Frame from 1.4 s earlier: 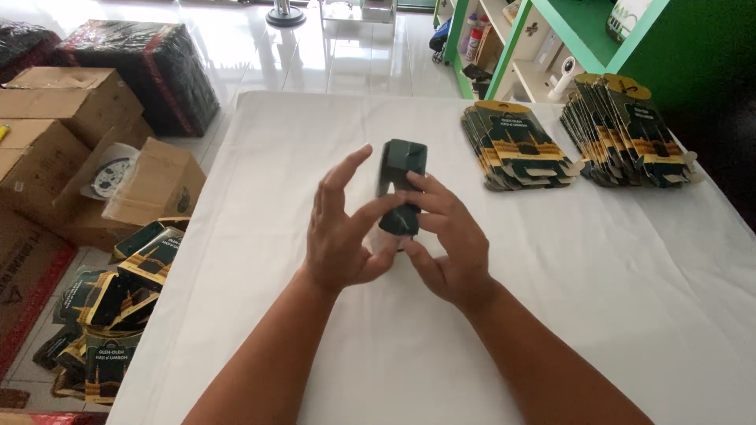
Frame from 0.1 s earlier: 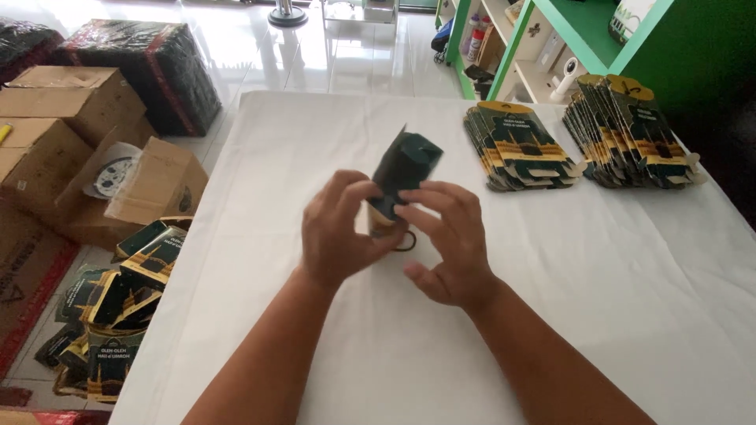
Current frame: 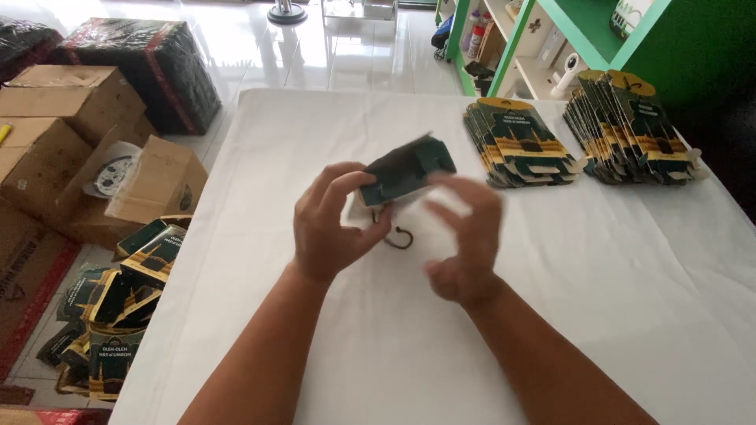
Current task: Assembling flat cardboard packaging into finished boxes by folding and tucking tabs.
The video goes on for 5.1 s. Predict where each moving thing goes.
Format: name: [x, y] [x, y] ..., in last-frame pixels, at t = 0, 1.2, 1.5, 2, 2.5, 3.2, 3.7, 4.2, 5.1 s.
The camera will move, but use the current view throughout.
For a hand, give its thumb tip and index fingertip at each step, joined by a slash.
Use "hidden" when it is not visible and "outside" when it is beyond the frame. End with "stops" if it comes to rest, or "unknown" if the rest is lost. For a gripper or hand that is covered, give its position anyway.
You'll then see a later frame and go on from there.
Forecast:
green and gold cardboard gift box: [404, 177] [421, 199] [419, 199] [405, 201] [402, 203] [397, 201] [398, 183] [397, 182] [416, 210]
left hand: [392, 203]/[373, 179] [407, 223]/[381, 218] [404, 224]/[377, 219] [391, 212]/[387, 194] [406, 217]/[405, 200] [406, 214]/[401, 207] [399, 200]/[381, 167] [383, 193]/[348, 148] [424, 249]/[417, 208]
right hand: [428, 272]/[420, 202] [417, 201]/[426, 212] [414, 208]/[424, 217] [443, 208]/[410, 187] [413, 216]/[408, 188] [413, 211]/[411, 186] [419, 202]/[424, 182] [414, 214]/[453, 168] [428, 226]/[435, 167]

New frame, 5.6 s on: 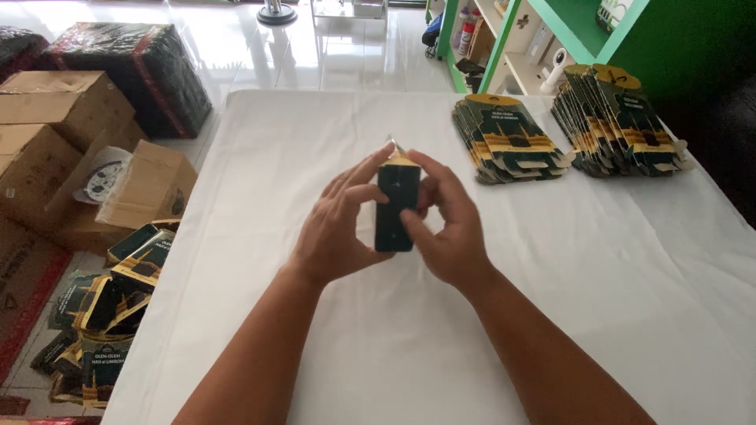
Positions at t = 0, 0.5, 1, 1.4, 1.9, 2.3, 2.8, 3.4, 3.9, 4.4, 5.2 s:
green and gold cardboard gift box: [397, 203] [398, 203] [398, 203] [392, 195] [389, 201] [399, 206] [402, 203] [392, 148] [388, 196] [366, 180] [409, 218]
left hand: [405, 241]/[390, 199] [405, 239]/[386, 199] [406, 238]/[386, 199] [412, 235]/[380, 193] [391, 223]/[364, 172] [410, 248]/[380, 188] [408, 228]/[380, 181] [355, 172]/[313, 146] [420, 249]/[357, 139] [393, 206]/[323, 140] [409, 236]/[396, 172]
right hand: [406, 213]/[415, 154] [406, 209]/[414, 154] [401, 218]/[415, 152] [372, 247]/[418, 151] [403, 224]/[420, 168] [406, 232]/[425, 185] [413, 229]/[435, 184] [440, 168]/[462, 147] [412, 224]/[415, 162] [435, 178]/[435, 184] [411, 203]/[425, 206]

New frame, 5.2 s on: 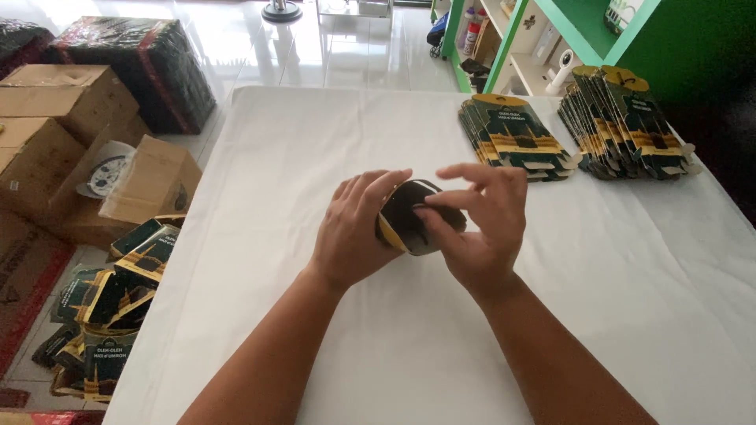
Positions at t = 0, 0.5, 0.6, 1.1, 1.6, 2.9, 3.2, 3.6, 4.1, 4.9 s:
green and gold cardboard gift box: [416, 217] [408, 205] [407, 205] [396, 185] [407, 191] [386, 191] [385, 199] [383, 200] [387, 199] [389, 211]
left hand: [414, 235]/[403, 171] [413, 229]/[391, 160] [415, 230]/[392, 159] [425, 226]/[363, 144] [386, 203]/[388, 170] [374, 185]/[372, 183] [372, 187]/[357, 187] [375, 187]/[360, 186] [367, 192]/[328, 144] [395, 204]/[386, 208]
right hand: [419, 201]/[432, 205] [426, 196]/[450, 200] [425, 197]/[443, 202] [440, 192]/[434, 193] [447, 176]/[440, 183] [407, 201]/[409, 178] [414, 203]/[422, 178] [413, 204]/[422, 175] [410, 208]/[437, 154] [385, 228]/[385, 191]

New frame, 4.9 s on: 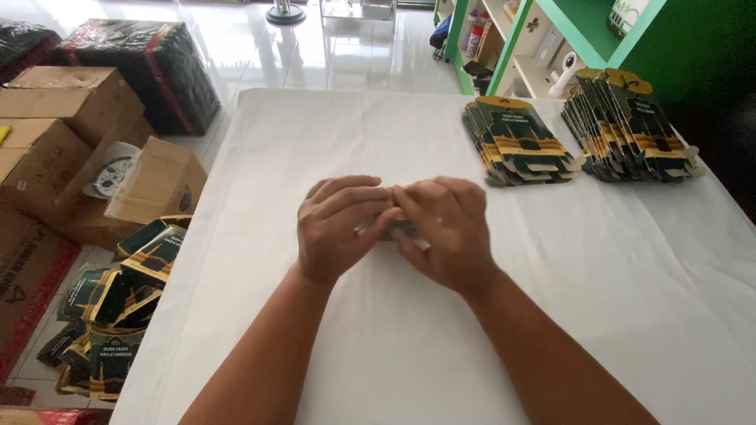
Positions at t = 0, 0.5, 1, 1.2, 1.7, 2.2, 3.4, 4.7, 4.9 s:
green and gold cardboard gift box: [393, 213] [401, 211] [412, 192] [396, 192] [121, 195] hidden hidden hidden hidden
green and gold cardboard gift box: [523, 138] [523, 138] [523, 138] [523, 138] [523, 138] [523, 138] [453, 136] [418, 185] [423, 188]
left hand: [400, 206]/[391, 209] [390, 199]/[383, 202] [401, 239]/[379, 188] [383, 233]/[361, 189] [92, 200]/[28, 207] [362, 185]/[340, 151] [326, 166]/[371, 176] [425, 219]/[379, 154] [439, 235]/[371, 150]
right hand: [390, 229]/[390, 192] [435, 211]/[430, 192] [412, 209]/[430, 174] [389, 233]/[402, 217] [392, 239]/[393, 225] [393, 220]/[400, 208] [478, 161]/[481, 155] [439, 202]/[498, 148] [440, 204]/[440, 174]

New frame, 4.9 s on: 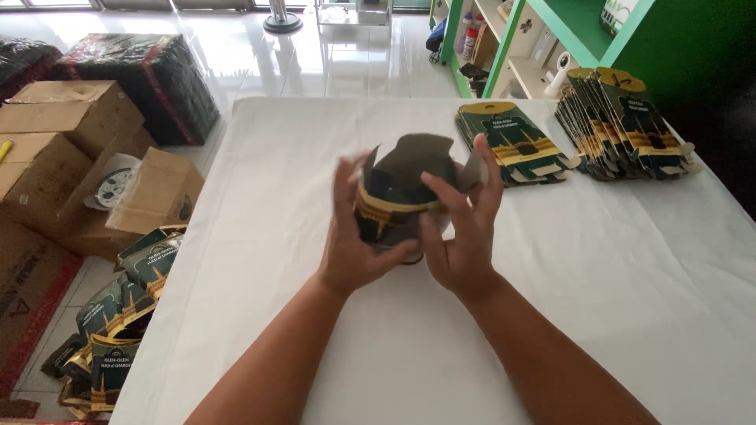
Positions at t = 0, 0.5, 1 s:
green and gold cardboard gift box: [408, 195] [396, 204] [392, 195]
left hand: [426, 241]/[354, 158] [367, 215]/[369, 203] [370, 207]/[386, 180]
right hand: [426, 210]/[425, 180] [425, 210]/[419, 204] [402, 250]/[411, 220]

